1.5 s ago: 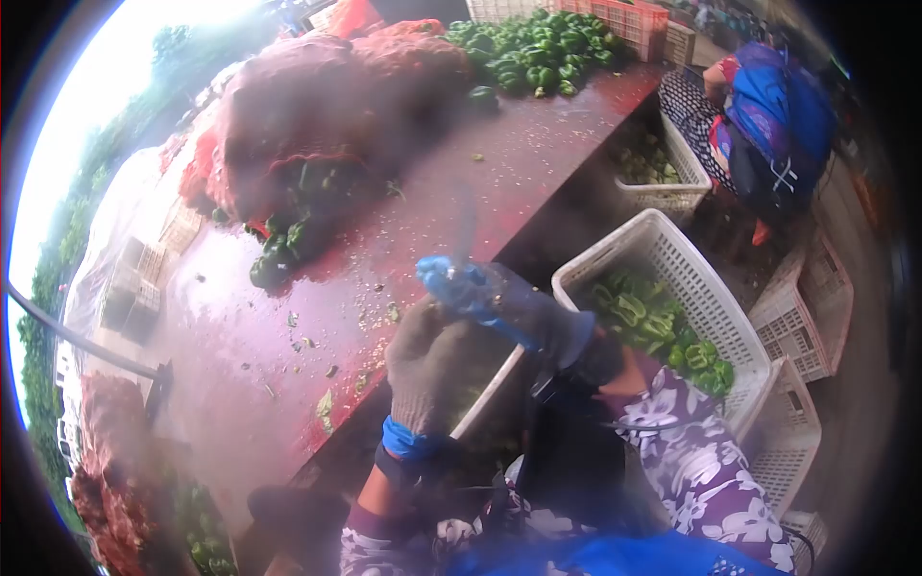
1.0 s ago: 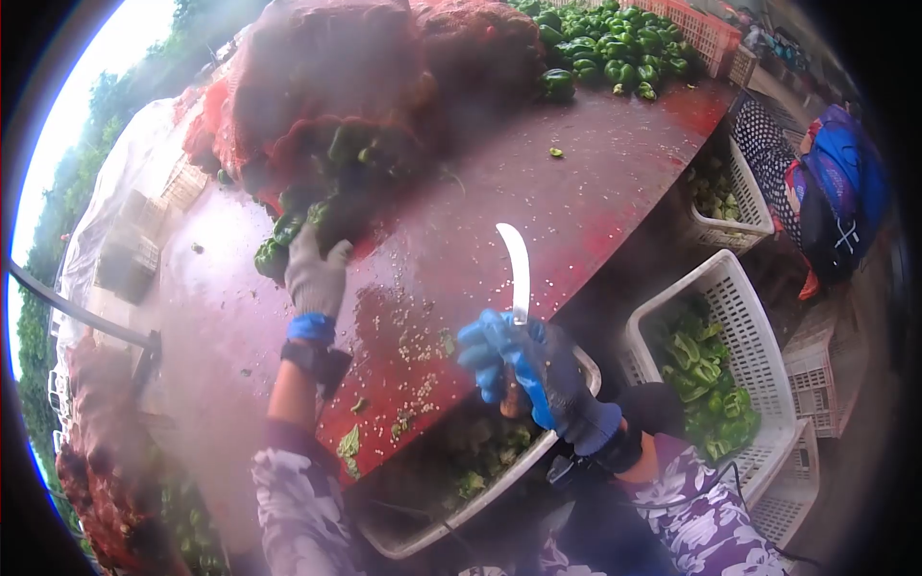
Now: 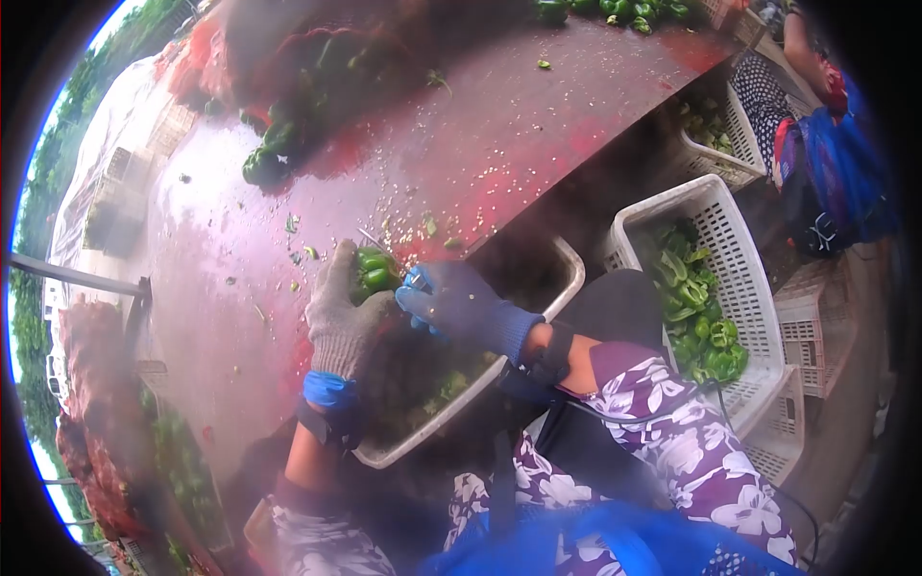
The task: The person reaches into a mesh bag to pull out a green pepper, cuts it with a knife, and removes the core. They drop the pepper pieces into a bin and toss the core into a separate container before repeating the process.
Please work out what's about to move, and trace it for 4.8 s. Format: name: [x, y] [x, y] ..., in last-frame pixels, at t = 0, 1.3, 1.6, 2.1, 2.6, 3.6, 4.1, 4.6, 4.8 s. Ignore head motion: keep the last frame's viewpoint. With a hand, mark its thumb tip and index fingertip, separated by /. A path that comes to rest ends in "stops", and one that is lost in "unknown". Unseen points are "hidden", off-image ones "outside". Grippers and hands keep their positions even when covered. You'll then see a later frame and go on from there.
curved knife: [386, 255] [401, 282] [409, 297] [401, 297] [393, 297] [354, 268] [361, 261] [362, 261] [358, 267]
green pepper: [375, 272] [387, 283] [381, 280] [374, 280] [368, 289] [347, 313] [359, 312] [361, 322] [366, 333]
left hand: [390, 295]/[346, 244] [395, 307]/[350, 254] [391, 307]/[345, 260] [405, 288]/[349, 250] [380, 307]/[338, 266] [353, 324]/[331, 296] [359, 328]/[342, 299] [369, 338]/[344, 302] [383, 341]/[358, 308]
right hand: [400, 298]/[415, 307] [421, 316]/[436, 322] [416, 323]/[426, 333] [411, 328]/[422, 328] [401, 324]/[403, 334] [350, 323]/[350, 300] [357, 328]/[357, 312] [364, 324]/[371, 316] [368, 330]/[372, 323]

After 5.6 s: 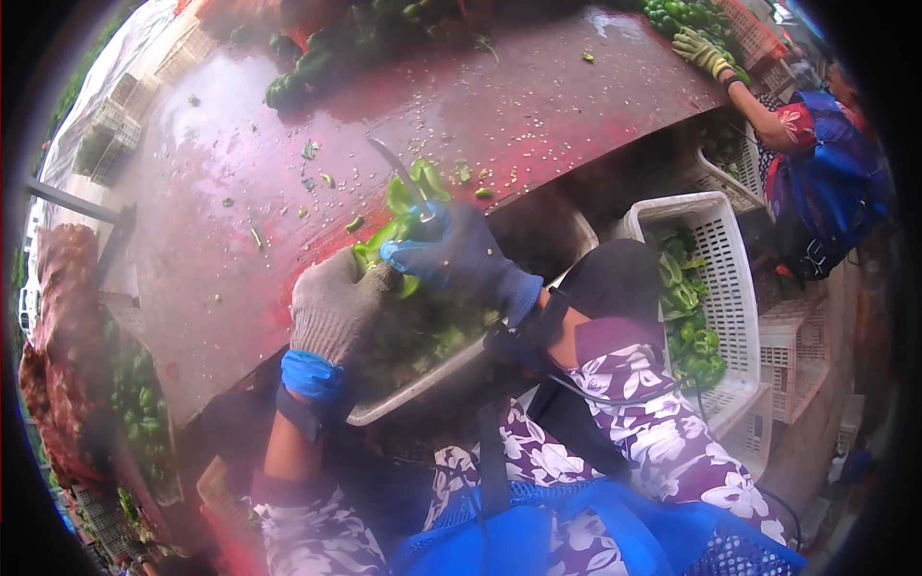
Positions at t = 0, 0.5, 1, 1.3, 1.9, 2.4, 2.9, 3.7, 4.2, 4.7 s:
curved knife: [403, 176] [372, 186] [436, 162] [451, 161] [469, 179] [488, 173] [465, 181] [495, 183] [416, 274] [504, 211]
green pepper: [386, 252] [378, 230] [415, 255] [429, 263] [443, 271] [463, 281] [450, 242] [472, 255] [435, 261] [462, 257]
left hand: [390, 264]/[364, 280] [377, 240]/[368, 248] [418, 275]/[414, 274] [421, 283]/[421, 286] [450, 288]/[445, 295] [456, 302]/[454, 295] [422, 260]/[413, 267] [468, 272]/[459, 273] [431, 275]/[422, 275] [433, 285]/[419, 271]
right hand: [386, 249]/[400, 245] [376, 244]/[394, 231] [419, 240]/[415, 238] [434, 245]/[425, 244] [447, 258]/[445, 258] [465, 264]/[459, 258] [455, 260]/[454, 241] [480, 256]/[483, 252] [444, 289]/[473, 275] [482, 256]/[493, 250]

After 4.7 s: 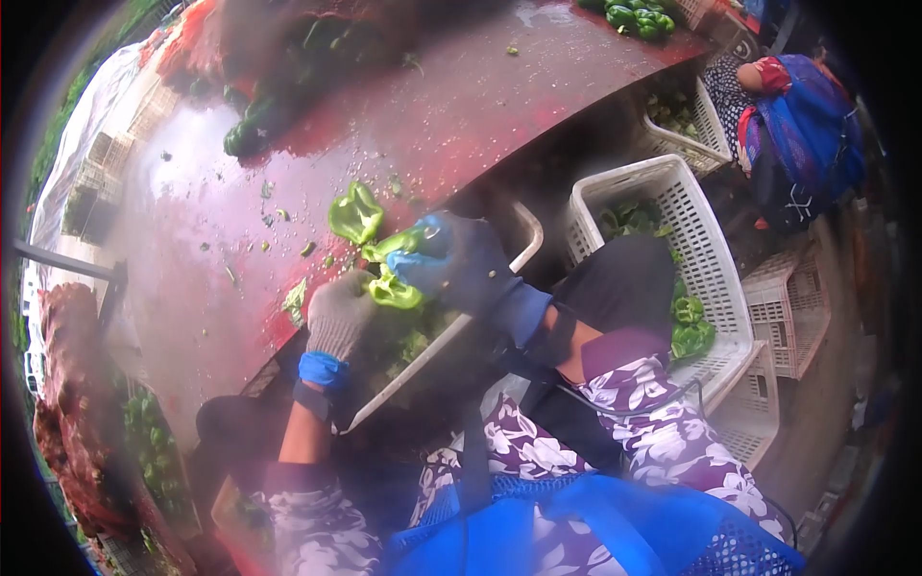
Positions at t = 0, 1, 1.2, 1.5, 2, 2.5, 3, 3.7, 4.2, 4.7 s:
curved knife: [411, 213] [475, 182] [486, 177] [455, 178] [398, 185] [340, 225] [334, 235] [340, 242] stops
green pepper half: [354, 213] [647, 139] [680, 255] hidden hidden hidden hidden hidden hidden hidden
green pepper: [244, 140] [244, 140] [244, 140] [244, 129] [274, 169] [321, 239] stops
left hand: [381, 293]/[370, 283] [607, 138]/[602, 80] [392, 96]/[377, 61] [256, 129]/[228, 116] [286, 178]/[259, 149] [327, 259]/[289, 217] [331, 260]/[292, 216] [332, 254]/[297, 219] [341, 242]/[303, 214] [339, 252]/[301, 222]
right hand: [393, 257]/[411, 250] [500, 184]/[463, 187] [467, 178]/[432, 187] [444, 189]/[413, 208] [381, 206]/[362, 231] [357, 268]/[366, 279] [342, 274]/[352, 281] [349, 276]/[354, 282] [348, 272]/[356, 278] [348, 268]/[356, 282]

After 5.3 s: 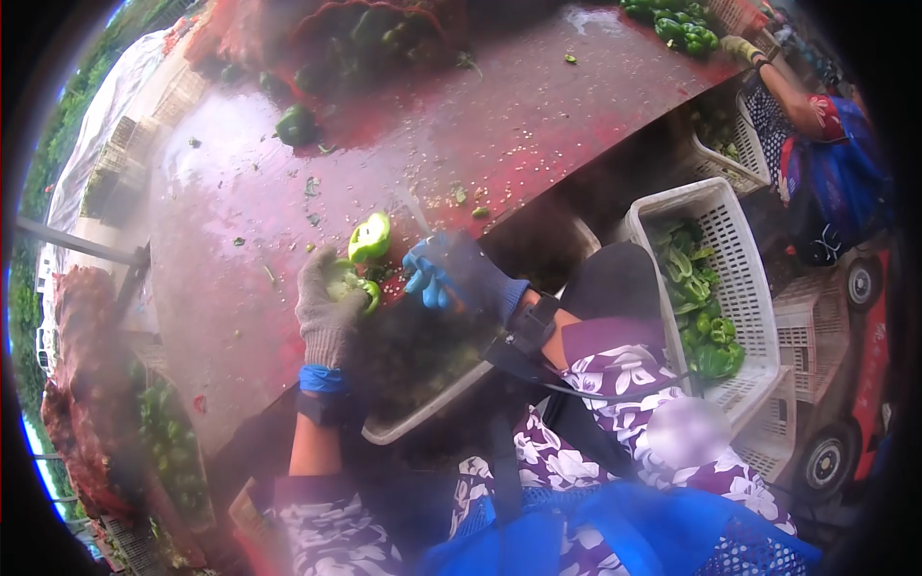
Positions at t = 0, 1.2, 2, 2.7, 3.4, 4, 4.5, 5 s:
curved knife: [422, 223] [433, 153] [392, 229] [404, 217] [411, 219] [409, 208] [427, 200] [609, 100]
green pepper: [353, 287] [352, 289] [379, 275] [387, 286] [390, 281] [387, 302] [388, 270] [582, 179]
green pepper half: [370, 238] [390, 190] [713, 374] [713, 374] [713, 374] [713, 374] [713, 374] hidden
left hand: [358, 290]/[330, 249] [341, 299]/[324, 254] [382, 293]/[354, 248] [381, 298]/[366, 258] [405, 300]/[392, 268] [376, 301]/[363, 256] [365, 263]/[344, 232] [438, 283]/[441, 285]
right hand: [408, 254]/[411, 273] [399, 188]/[405, 187] [368, 278]/[365, 273] [382, 277]/[379, 268] [389, 278]/[386, 276] [396, 286]/[374, 272] [384, 268]/[385, 248] [603, 174]/[558, 167]

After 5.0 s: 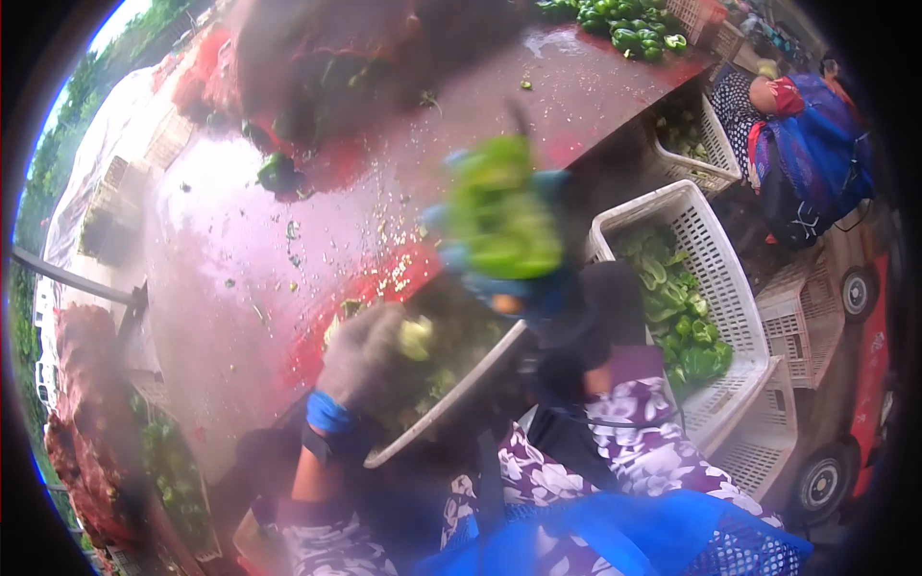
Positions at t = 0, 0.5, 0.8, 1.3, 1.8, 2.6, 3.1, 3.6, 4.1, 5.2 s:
curved knife: [520, 132] [579, 176] [557, 160] [491, 195] [384, 271] [369, 290] [387, 319] [368, 300] [378, 264] [359, 284]
green pepper: [278, 173] [281, 165] [275, 164] [316, 220] [356, 288] [358, 295] [362, 301] [357, 296] [334, 334] [346, 317]
left hand: [397, 314]/[403, 316] [304, 170]/[279, 156] [290, 161]/[268, 151] [328, 215]/[304, 195] [362, 305]/[331, 275] [347, 317]/[325, 276] [366, 321]/[332, 279] [364, 309]/[335, 286] [321, 342]/[309, 319] [343, 316]/[349, 303]
right hand: [520, 203]/[479, 203] [597, 183]/[536, 165] [576, 178]/[521, 170] [482, 219]/[448, 230] [370, 293]/[373, 299] [383, 330]/[393, 334] [387, 348]/[395, 350] [380, 335]/[384, 346] [368, 297]/[369, 305] [361, 321]/[353, 304]

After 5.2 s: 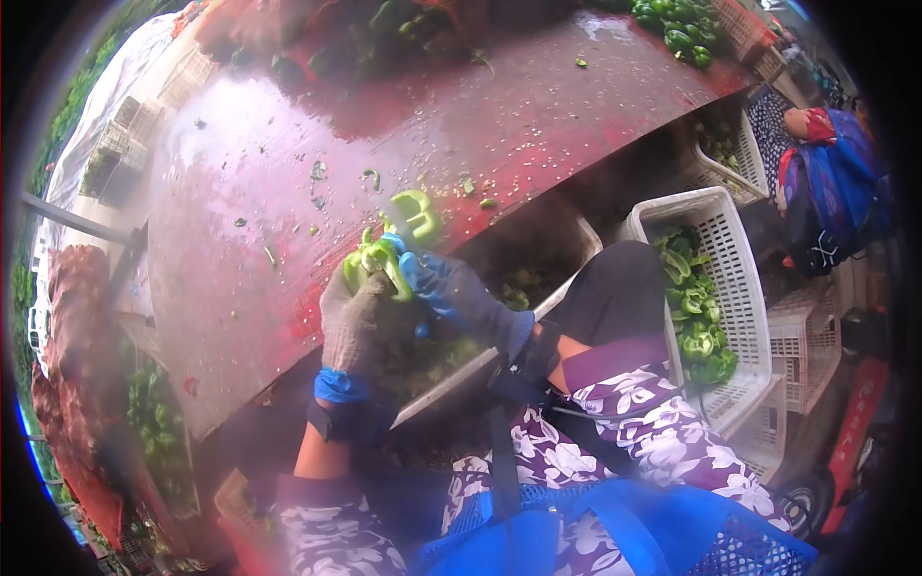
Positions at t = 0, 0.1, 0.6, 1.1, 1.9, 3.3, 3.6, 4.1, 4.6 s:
curved knife: [402, 230] [412, 227] [431, 226] [433, 226] [453, 211] hidden [622, 195] [603, 179] [616, 183]
green pepper: [376, 266] [381, 264] [404, 256] [430, 294] [437, 296] hidden hidden hidden hidden
green pepper half: [413, 216] [413, 216] [413, 216] [413, 216] [413, 216] [742, 175] hidden hidden hidden
left hand: [379, 264]/[385, 252] [388, 263]/[388, 249] [406, 271]/[385, 209] [436, 290]/[409, 280] [388, 274]/[398, 277] [740, 146]/[721, 125] [527, 59]/[503, 35] [435, 27]/[415, 10] [423, 41]/[401, 26]
right hand: [400, 271]/[389, 253] [405, 272]/[390, 258] [420, 284]/[411, 265] [436, 292]/[424, 268] [461, 284]/[435, 258] [641, 194]/[611, 180] [613, 196]/[579, 184] [592, 188]/[556, 179] [605, 192]/[568, 181]

